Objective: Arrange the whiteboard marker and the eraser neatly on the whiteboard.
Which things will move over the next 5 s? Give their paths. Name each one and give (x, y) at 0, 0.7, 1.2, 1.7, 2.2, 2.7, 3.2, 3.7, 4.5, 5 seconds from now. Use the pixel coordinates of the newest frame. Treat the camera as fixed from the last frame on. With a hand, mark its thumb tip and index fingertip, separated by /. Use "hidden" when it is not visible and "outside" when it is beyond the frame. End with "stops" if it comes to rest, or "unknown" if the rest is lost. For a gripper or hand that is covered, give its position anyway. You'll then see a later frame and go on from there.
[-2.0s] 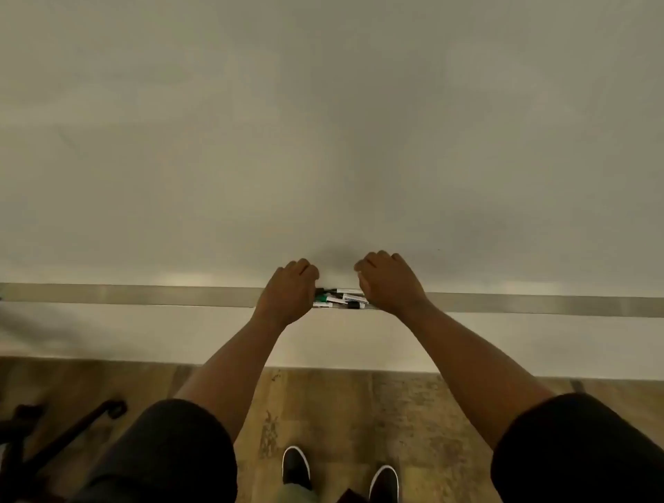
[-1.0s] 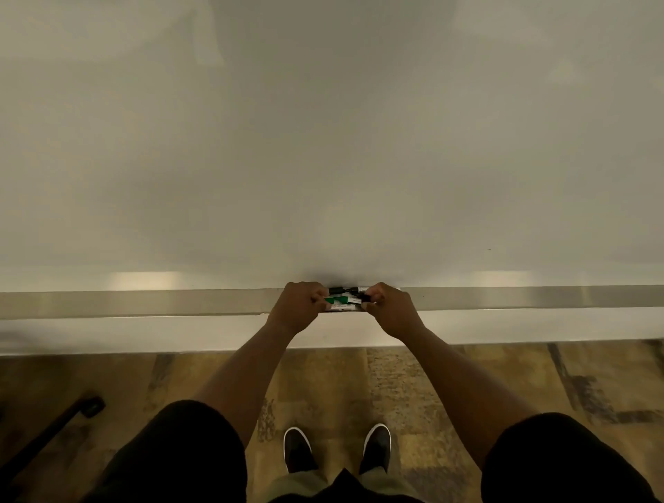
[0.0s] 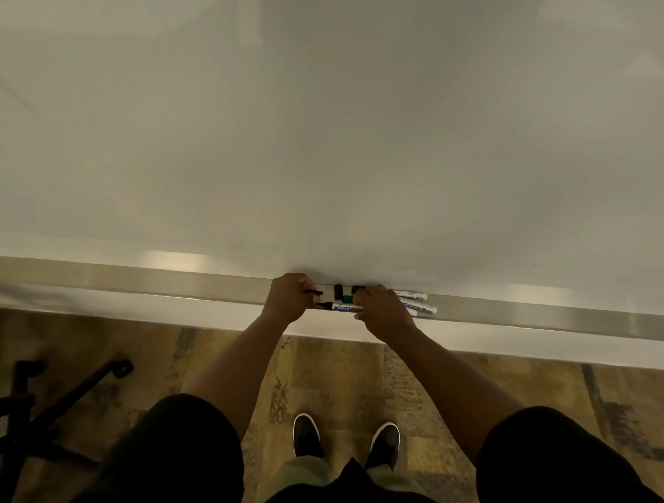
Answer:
black whiteboard marker: (342, 307) (342, 305) (351, 305) (341, 300) (335, 304) (354, 317) stops
green whiteboard marker: (399, 305) (399, 305) (399, 305) (399, 305) (395, 312) (408, 315) (431, 310) (429, 314) (422, 313) (412, 317)
black marker cap: (312, 291) (312, 292) (328, 291) (319, 289) (305, 295) (300, 301) stops
green marker cap: (348, 299) (348, 299) (348, 299) (348, 299) (348, 299) (348, 299) (342, 294) (337, 291) (355, 296) (361, 298)
left hand: (316, 298)/(314, 295) (318, 297)/(320, 292) (327, 297)/(331, 290) (313, 298)/(320, 290) (300, 299)/(307, 298) (346, 295)/(346, 295) (357, 296)/(351, 298) (330, 294)/(334, 293) (350, 300)/(354, 295) (365, 307)/(363, 294)
right hand: (356, 313)/(357, 301) (362, 308)/(358, 302) (370, 306)/(361, 310) (358, 294)/(359, 305) (395, 307)/(388, 302) (399, 312)/(398, 305) (413, 309)/(412, 304) (416, 310)/(413, 304) (413, 312)/(400, 296) (409, 311)/(396, 294)

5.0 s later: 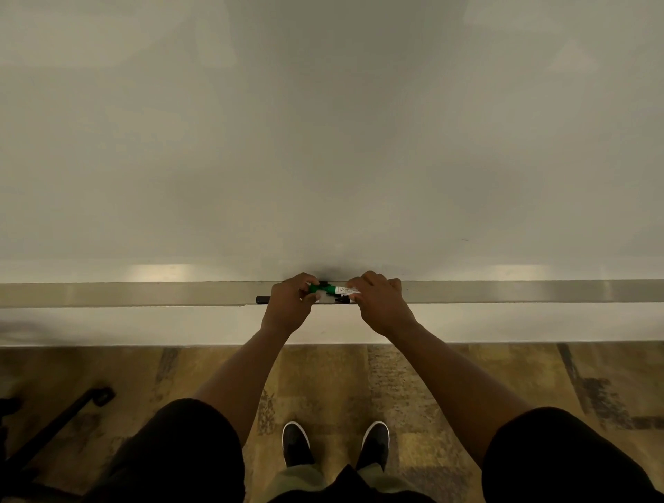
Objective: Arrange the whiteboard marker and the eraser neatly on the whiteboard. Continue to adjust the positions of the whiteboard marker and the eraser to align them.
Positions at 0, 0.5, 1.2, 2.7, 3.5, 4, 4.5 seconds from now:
green whiteboard marker: (342, 290) (342, 295) (340, 292) (327, 285) (320, 289) stops
black whiteboard marker: hidden hidden hidden (363, 293) (351, 294) (349, 292) (336, 289)
black marker cap: hidden hidden hidden hidden (291, 283) (294, 284) (306, 289)
left hand: (320, 296)/(317, 285) (323, 300)/(323, 289) (320, 295)/(325, 289) (299, 292)/(306, 290) (287, 285)/(284, 288) (283, 286)/(289, 290) (303, 290)/(306, 283)
right hand: (362, 296)/(349, 282) (363, 298)/(349, 285) (359, 295)/(349, 285) (371, 303)/(370, 295) (357, 297)/(358, 293) (361, 296)/(361, 291) (352, 293)/(348, 285)

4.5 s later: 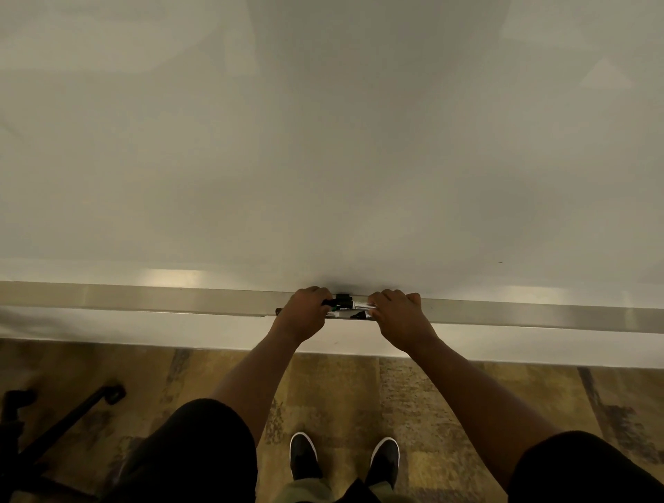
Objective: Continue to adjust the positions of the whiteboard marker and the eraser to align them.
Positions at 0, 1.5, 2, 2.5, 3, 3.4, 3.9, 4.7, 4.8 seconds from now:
black whiteboard marker: (360, 305) (330, 292) (334, 288) (366, 292) stops
black whiteboard marker: (370, 315) (370, 315) (385, 314) (390, 312) (400, 313) (410, 313) (407, 310) (372, 301) (369, 301)
black marker cap: (330, 303) (309, 294) (309, 297) (320, 297) stops
black marker cap: (343, 298) (343, 298) (343, 298) (357, 300) (370, 303) (374, 303) (379, 303) (352, 295) (350, 297)
left hand: (327, 304)/(329, 297) (300, 299)/(310, 298) (303, 300)/(307, 300) (342, 299)/(351, 295) (353, 301)/(359, 302) (369, 302)/(378, 302) (369, 307)/(375, 300) (347, 303)/(349, 292) (345, 304)/(348, 293)
right hand: (376, 310)/(372, 301) (391, 310)/(383, 308) (408, 316)/(392, 306) (418, 317)/(396, 305) (424, 322)/(407, 309) (435, 324)/(422, 310) (434, 323)/(416, 308) (383, 300)/(378, 308) (380, 298)/(377, 310)

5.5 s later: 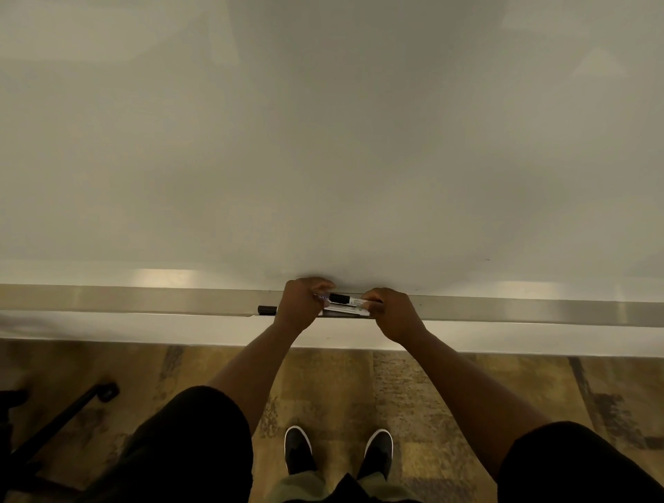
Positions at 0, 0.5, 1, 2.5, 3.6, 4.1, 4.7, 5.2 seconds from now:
black whiteboard marker: (282, 311) (299, 313) (311, 313) (337, 313) (320, 311) (331, 313) stops
green whiteboard marker: (343, 309) (343, 309) (343, 309) (340, 307) (321, 305) (332, 308) stops
black whiteboard marker: (327, 297) (324, 296) (324, 296) (350, 295) (364, 298) (377, 307) stops
black whiteboard marker: (357, 302) (362, 305) (377, 304) (359, 304) (377, 309) (382, 314) stops
black marker cap: (267, 310) hidden hidden (321, 312) hidden hidden (304, 311) (302, 312)
black marker cap: (304, 298) (304, 298) (304, 298) (329, 295) (346, 297) (360, 307) stops
black marker cap: (339, 299) (346, 302) (361, 300) (344, 301) (364, 306) (363, 314) stops
left hand: (325, 306)/(330, 291) (291, 312)/(289, 299) (293, 313)/(293, 310) (318, 310)/(327, 301) (299, 309)/(314, 302) (311, 309)/(325, 301) (291, 305)/(303, 301) (287, 302)/(295, 299)
right hand: (368, 302)/(364, 304) (384, 310)/(371, 305) (398, 312)/(387, 303) (369, 306)/(363, 299) (387, 308)/(374, 297) (402, 311)/(387, 302) (414, 309)/(396, 302) (414, 310)/(398, 306)

